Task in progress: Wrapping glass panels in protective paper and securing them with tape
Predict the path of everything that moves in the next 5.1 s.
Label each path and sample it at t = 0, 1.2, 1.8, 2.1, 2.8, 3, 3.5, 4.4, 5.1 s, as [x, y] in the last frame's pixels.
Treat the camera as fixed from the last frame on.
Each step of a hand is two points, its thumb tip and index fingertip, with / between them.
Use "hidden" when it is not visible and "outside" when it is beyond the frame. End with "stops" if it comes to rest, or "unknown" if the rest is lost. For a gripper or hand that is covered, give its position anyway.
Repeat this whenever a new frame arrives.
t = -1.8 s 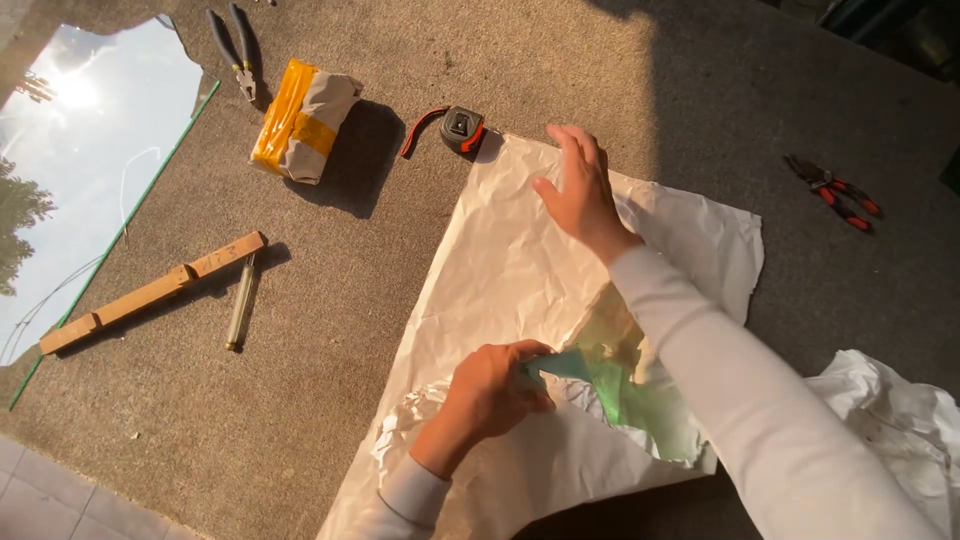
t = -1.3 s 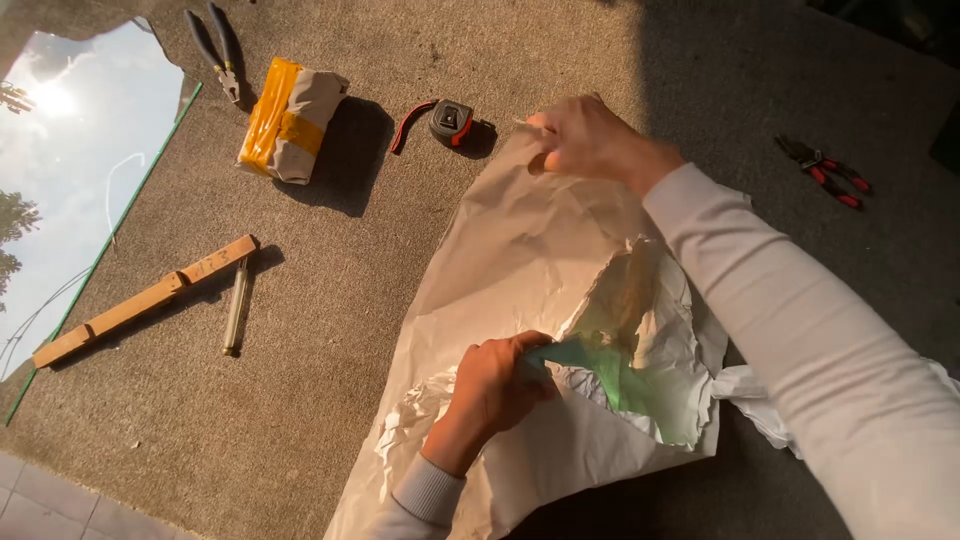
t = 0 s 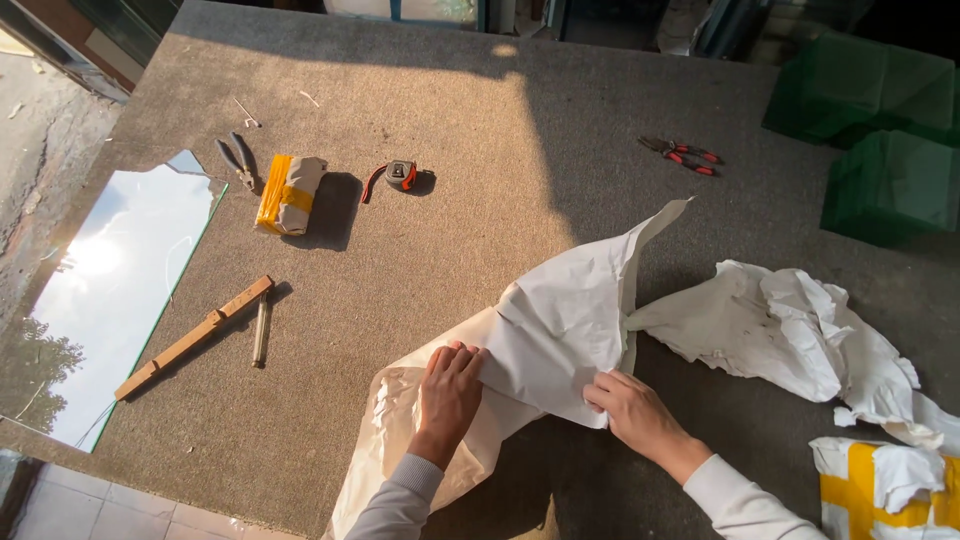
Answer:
left hand: [465, 375]/[483, 352] [416, 359]/[419, 353] [499, 377]/[474, 316] [501, 378]/[472, 318] [501, 376]/[475, 320] [501, 378]/[485, 324] [504, 330]/[486, 306] [562, 410]/[519, 317] [534, 403]/[511, 319]
right hand: [620, 400]/[606, 409] [545, 374]/[571, 382] [556, 389]/[572, 393] [672, 300]/[705, 261] [646, 214]/[644, 217] [688, 284]/[695, 289] [570, 396]/[578, 385] [610, 407]/[611, 411] [550, 350]/[582, 383]

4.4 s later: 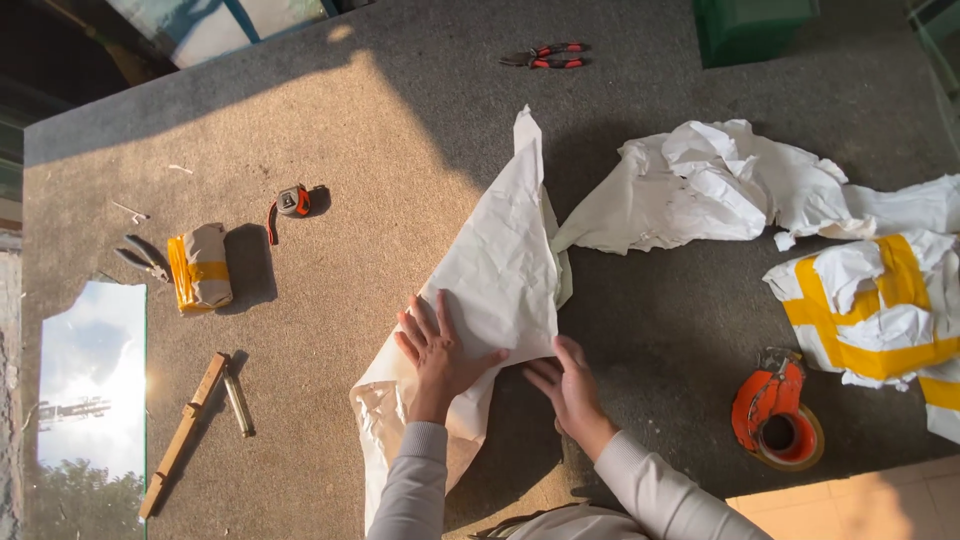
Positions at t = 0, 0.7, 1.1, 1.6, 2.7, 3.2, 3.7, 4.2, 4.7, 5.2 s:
large white wrapping paper sheet: [473, 322] [467, 322] [450, 329] [457, 343] [460, 365] [449, 356] [456, 363] [459, 363] [463, 349] [474, 390]
left hand: [508, 357]/[436, 290] [490, 360]/[436, 294] [410, 265]/[434, 292] [390, 314]/[420, 334] [435, 345]/[434, 333] [433, 345]/[425, 297] [433, 346]/[444, 311] [444, 351]/[450, 327] [446, 340]/[449, 323] [438, 355]/[401, 313]
right hand: [550, 334]/[561, 335] [480, 306]/[532, 320] [473, 303]/[506, 315] [462, 310]/[485, 310] [467, 319]/[493, 340] [466, 311]/[462, 297] [458, 314]/[475, 334] [467, 253]/[465, 243] [456, 270]/[448, 273] [467, 330]/[462, 336]

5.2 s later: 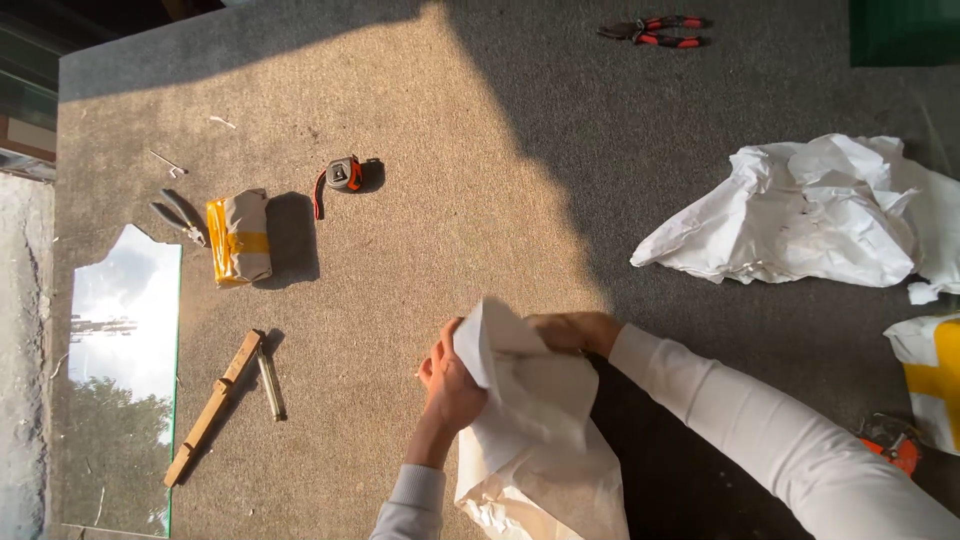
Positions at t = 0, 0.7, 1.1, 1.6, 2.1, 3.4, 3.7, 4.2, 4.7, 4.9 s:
large white wrapping paper sheet: [533, 420] [527, 479] [526, 484] [530, 465] [537, 444] [536, 409] [522, 405] [524, 394] [534, 400] [544, 400]
left hand: [501, 383]/[463, 329] [446, 395]/[458, 360] [489, 398]/[484, 383] [501, 433]/[462, 383] [505, 421]/[473, 392] [507, 415]/[483, 380] [487, 405]/[463, 365] [487, 389]/[469, 355] [489, 386]/[485, 363] [508, 387]/[502, 360]
right hand: [525, 347]/[515, 349] [511, 434]/[465, 383] [471, 501]/[465, 443] [560, 353]/[550, 376] [476, 348]/[474, 343] [613, 371]/[598, 343] [577, 382]/[586, 354] [551, 407]/[576, 357] [563, 400]/[580, 352] [575, 405]/[577, 364]

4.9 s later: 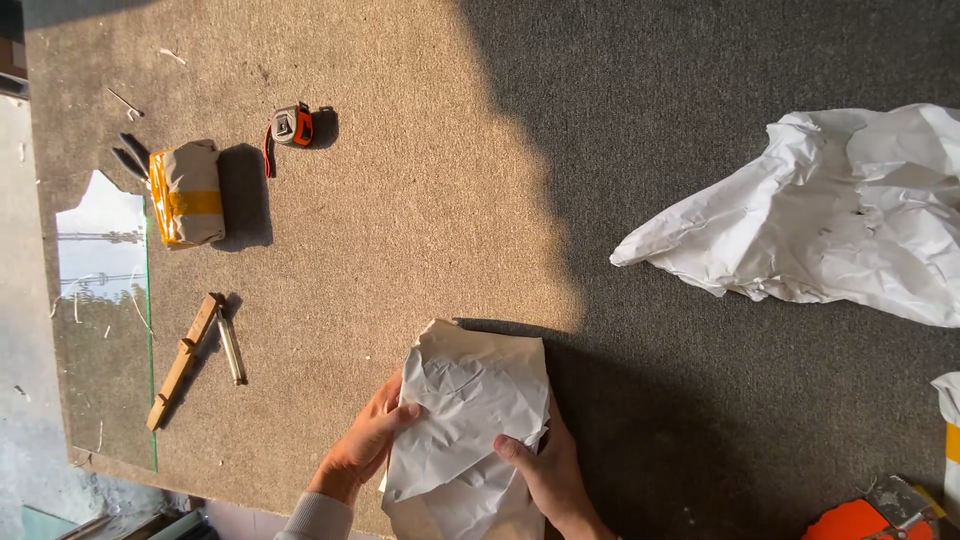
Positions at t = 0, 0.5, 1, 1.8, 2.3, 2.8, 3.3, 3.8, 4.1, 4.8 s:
large white wrapping paper sheet: [470, 424] [511, 443] [511, 439] [560, 486] [591, 518] [589, 525] [589, 514] [602, 522] [587, 538] outside
left hand: [421, 412]/[438, 366] [464, 430]/[435, 373] [410, 362]/[447, 374] [495, 460]/[469, 451] [579, 497]/[526, 471] [543, 455]/[526, 442] [513, 449]/[538, 398] [538, 449]/[526, 388] [532, 444]/[535, 392] [705, 523]/[680, 412]
right hand: [500, 439]/[522, 380] [557, 452]/[553, 402] [563, 453]/[558, 404] [642, 476]/[649, 439] [694, 444]/[684, 379] [633, 503]/[685, 429] [651, 467]/[691, 415] [647, 483]/[690, 428] [619, 532]/[664, 470] outside/[694, 498]

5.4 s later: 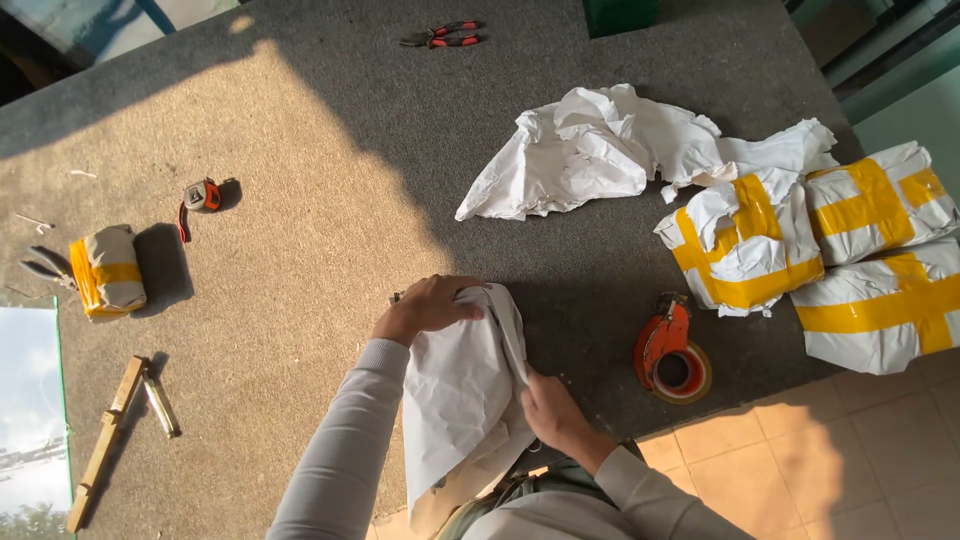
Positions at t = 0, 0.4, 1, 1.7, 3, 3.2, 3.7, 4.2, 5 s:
large white wrapping paper sheet: [465, 387] [454, 390] [451, 382] [443, 378] [476, 367] [484, 369] [512, 367] [558, 368] [568, 366]
stack of greenish glass panels: [401, 300] [392, 303] [388, 302] [387, 315] hidden hidden hidden hidden hidden
left hand: [484, 313]/[487, 287] [477, 312]/[490, 286] [477, 310]/[484, 284] [365, 334]/[408, 317] [432, 337]/[427, 314] [446, 334]/[447, 319] [477, 324]/[454, 319] [540, 325]/[485, 313] [562, 389]/[510, 357]
right hand: [528, 393]/[522, 388] [519, 383]/[504, 357] [450, 350]/[492, 291] [457, 354]/[494, 294] [486, 354]/[536, 310] [495, 351]/[544, 309] [532, 338]/[565, 296] [588, 311]/[592, 293] [597, 383]/[638, 351]

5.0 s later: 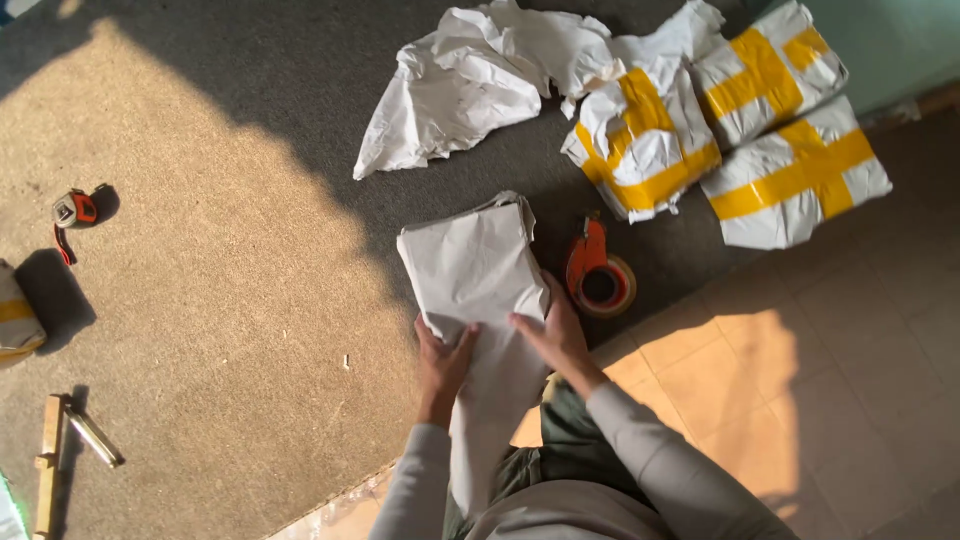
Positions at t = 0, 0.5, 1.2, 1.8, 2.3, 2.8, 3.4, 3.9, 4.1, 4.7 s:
large white wrapping paper sheet: [483, 303] [485, 298] [500, 309] [489, 321] [477, 289] [470, 288] [500, 331] [501, 334] [494, 327] [492, 320]
left hand: [481, 327]/[428, 308] [485, 336]/[452, 323] [447, 359]/[478, 320] [448, 383]/[492, 361] [436, 334]/[449, 342] [468, 377]/[437, 306] [451, 371]/[470, 352] [524, 279]/[518, 217] [523, 286]/[516, 218] [517, 280]/[510, 217]
right hand: [509, 313]/[549, 273] [515, 340]/[555, 324] [573, 336]/[560, 360] [577, 357]/[546, 332] [527, 339]/[527, 309] [510, 304]/[500, 280] [591, 365]/[571, 379] [579, 398]/[561, 367] [537, 409]/[518, 399] [602, 423]/[587, 415]

